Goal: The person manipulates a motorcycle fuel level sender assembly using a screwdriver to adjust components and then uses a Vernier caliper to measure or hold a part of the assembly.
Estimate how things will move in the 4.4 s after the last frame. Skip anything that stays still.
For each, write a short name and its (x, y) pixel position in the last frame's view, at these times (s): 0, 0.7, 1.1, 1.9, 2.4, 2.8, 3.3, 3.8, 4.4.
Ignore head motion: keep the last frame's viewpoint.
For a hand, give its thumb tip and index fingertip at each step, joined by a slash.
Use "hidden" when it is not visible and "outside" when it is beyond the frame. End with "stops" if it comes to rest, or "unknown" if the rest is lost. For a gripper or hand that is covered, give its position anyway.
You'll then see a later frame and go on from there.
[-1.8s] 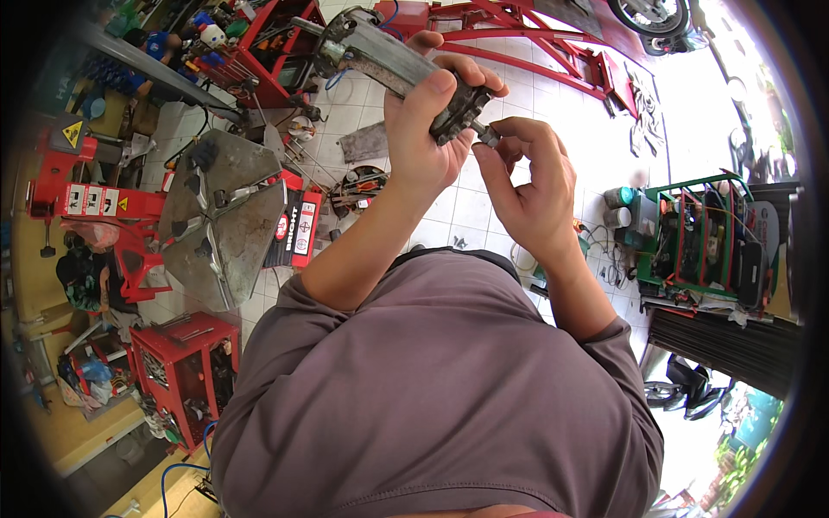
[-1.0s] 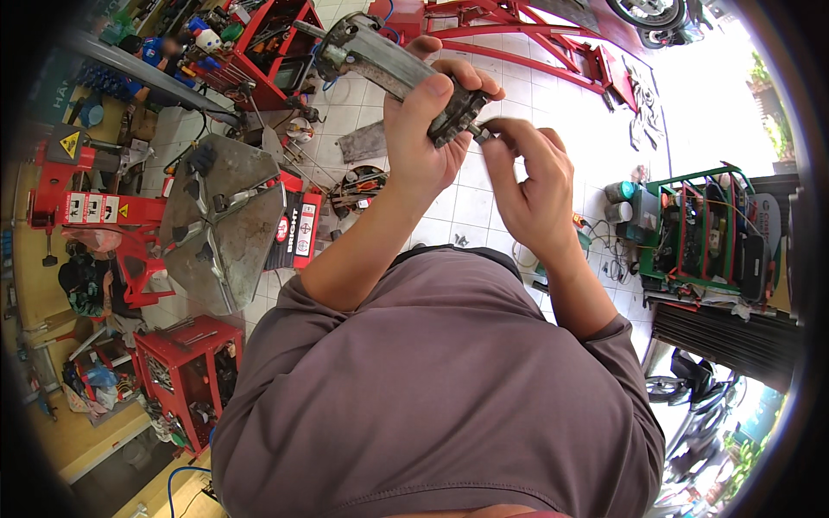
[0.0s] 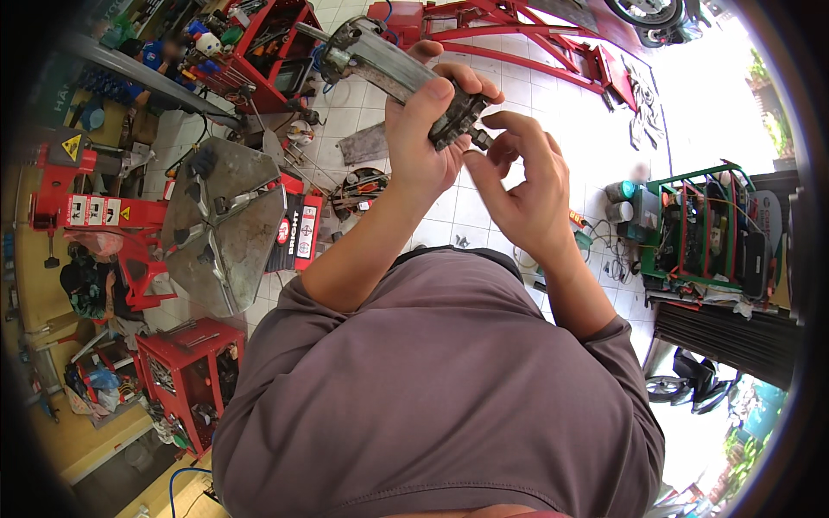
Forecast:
left hand: (433, 86)/(434, 45) (421, 87)/(421, 48) (426, 88)/(425, 49) (447, 96)/(445, 56) (438, 96)/(435, 55) stops

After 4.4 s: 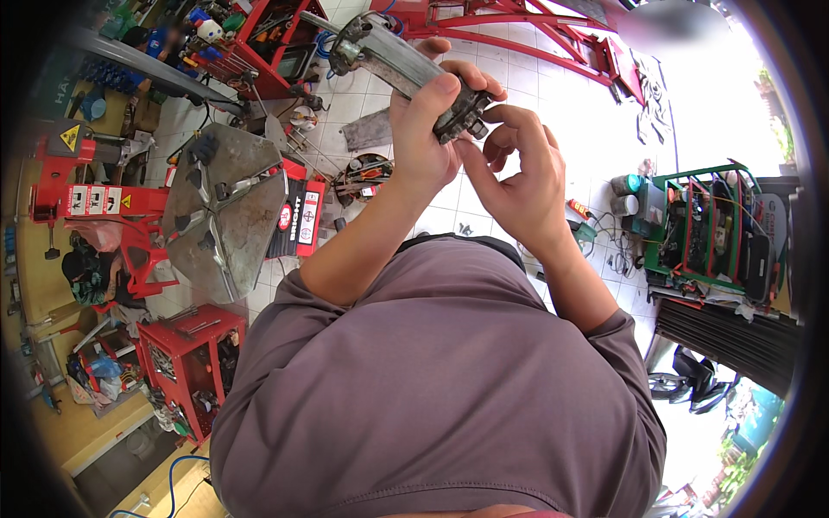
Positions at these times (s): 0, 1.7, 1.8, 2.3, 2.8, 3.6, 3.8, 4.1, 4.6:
cylindrical metal cage assembly with threaded rod: (400, 67) (398, 75) (401, 75) (399, 75) (421, 87) (486, 173) (491, 185) (476, 164) (474, 184)
left hand: (441, 78)/(441, 41) (440, 84)/(441, 49) (442, 84)/(445, 50) (442, 84)/(442, 49) (470, 109)/(460, 63) (493, 197)/(490, 151) (490, 194)/(488, 153) (467, 193)/(472, 150) (469, 237)/(499, 194)
right hand: (468, 140)/(481, 122) (470, 147)/(480, 131) (471, 147)/(482, 130) (469, 147)/(482, 130) (478, 160)/(486, 153) (546, 192)/(554, 153) (512, 201)/(547, 191) (500, 159)/(536, 176) (524, 101)/(528, 129)

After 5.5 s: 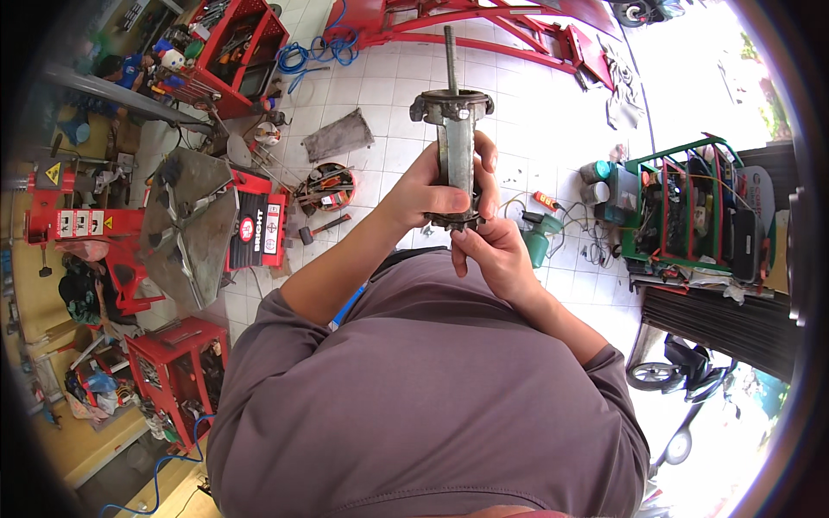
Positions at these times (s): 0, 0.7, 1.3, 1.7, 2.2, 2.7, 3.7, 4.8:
cylindrical metal cage assembly with threaded rod: (455, 153) (555, 199) (501, 224) (485, 217) (526, 243) (548, 269) (566, 296) (553, 257)
left hand: (462, 208)/(486, 164) (563, 199)/(567, 197) (503, 239)/(503, 221) (496, 227)/(502, 214) (532, 267)/(531, 243) (555, 287)/(543, 266) (562, 294)/(555, 275) (546, 263)/(549, 218)
right hand: (456, 231)/(453, 254) (533, 250)/(528, 272) (558, 233)/(547, 210) (524, 227)/(514, 234) (522, 263)/(508, 262) (528, 287)/(522, 259) (517, 244)/(513, 241) (523, 245)/(519, 236)

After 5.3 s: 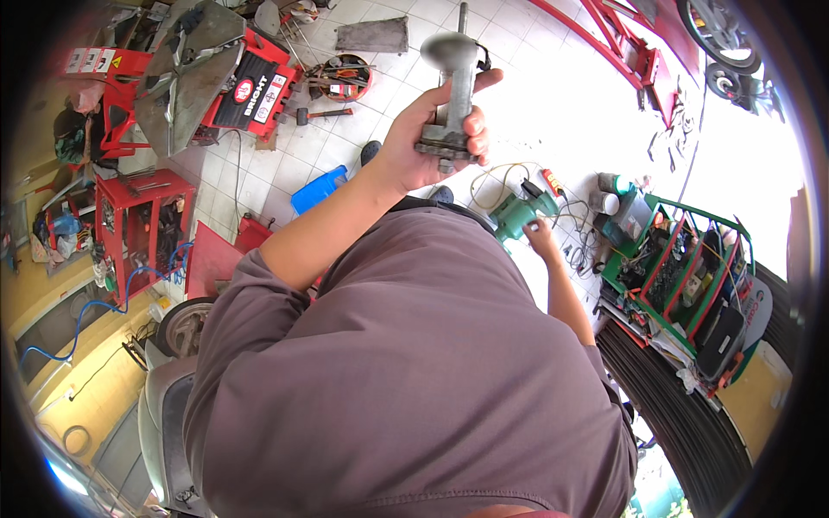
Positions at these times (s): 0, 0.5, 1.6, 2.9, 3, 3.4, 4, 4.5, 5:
cylindrical metal cage assembly with threaded rod: (455, 101) (448, 105) (327, 172) (381, 174) (381, 174) (383, 168) (373, 66) outside outside
long steel bolt: hidden hidden hidden hidden hidden hidden (422, 83) outside outside
left hand: (445, 81)/(500, 82) (433, 83)/(504, 94) (328, 173)/(331, 174) (379, 173)/(384, 174) (379, 172)/(385, 173) (382, 165)/(388, 167) (371, 62)/(380, 66) outside outside
right hand: (522, 225)/(529, 223) (529, 227)/(533, 229) (512, 219)/(518, 220) (428, 160)/(426, 158) (428, 161)/(428, 160) (434, 163)/(437, 164) (419, 89)/(414, 92) outside outside

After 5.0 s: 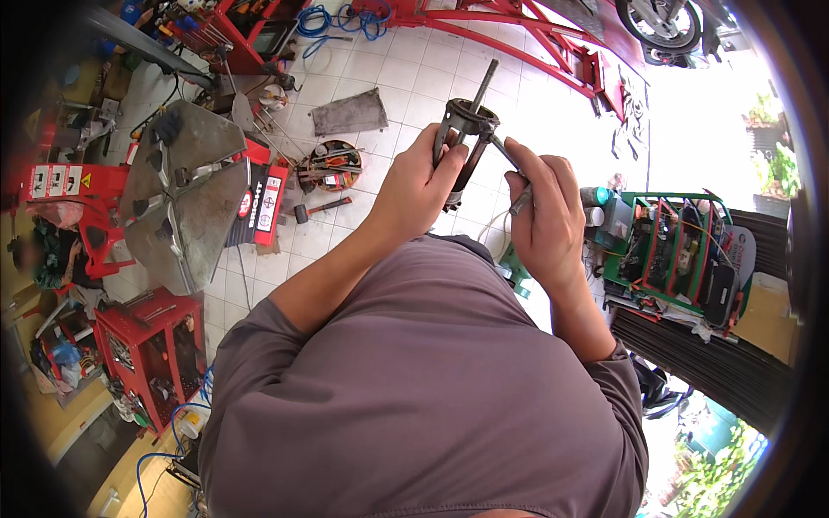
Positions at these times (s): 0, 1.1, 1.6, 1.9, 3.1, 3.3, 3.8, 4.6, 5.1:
cylindrical metal cage assembly with threaded rod: (461, 150) (464, 196) (460, 209) (460, 206) (461, 226) (460, 231) (335, 194) (393, 213) (460, 240)
long steel bolt: (506, 154) (498, 168) (482, 175) (489, 176) (484, 248) (488, 255) (347, 175) hidden hidden
steel bolt: (521, 201) hidden hidden (520, 156) (505, 273) (501, 279) hidden hidden hidden
left hand: (460, 151)/(456, 153) (466, 192)/(467, 200) (463, 204)/(466, 215) (461, 201)/(463, 211) (460, 230)/(457, 231) (459, 235)/(459, 236) (336, 185)/(345, 188) (391, 212)/(397, 217) (461, 239)/(462, 239)
right hand: (511, 181)/(512, 143) (488, 175)/(496, 162) (485, 176)/(488, 173) (511, 166)/(507, 165) (459, 271)/(492, 247) (457, 281)/(481, 245) (531, 232)/(530, 248) (482, 187)/(485, 190) (433, 150)/(438, 146)

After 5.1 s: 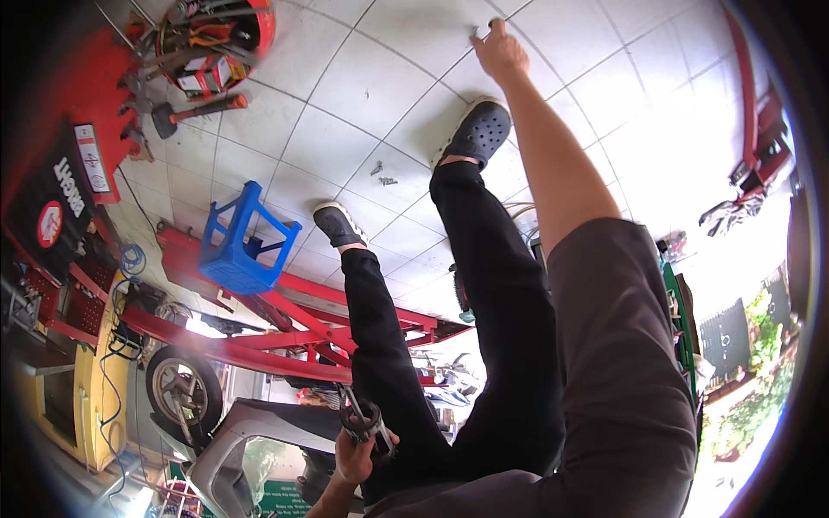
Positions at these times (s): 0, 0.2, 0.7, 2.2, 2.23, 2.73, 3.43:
cylindrical metal cage assembly with threaded rod: (364, 429) (362, 413) (325, 509) outside outside outside outside
left hand: (367, 431)/(372, 418) (367, 419)/(372, 407) (326, 513)/(332, 507) outside outside outside outside
right hand: (478, 37)/(494, 31) (464, 57)/(471, 44) (585, 324)/(593, 306) outside outside outside outside

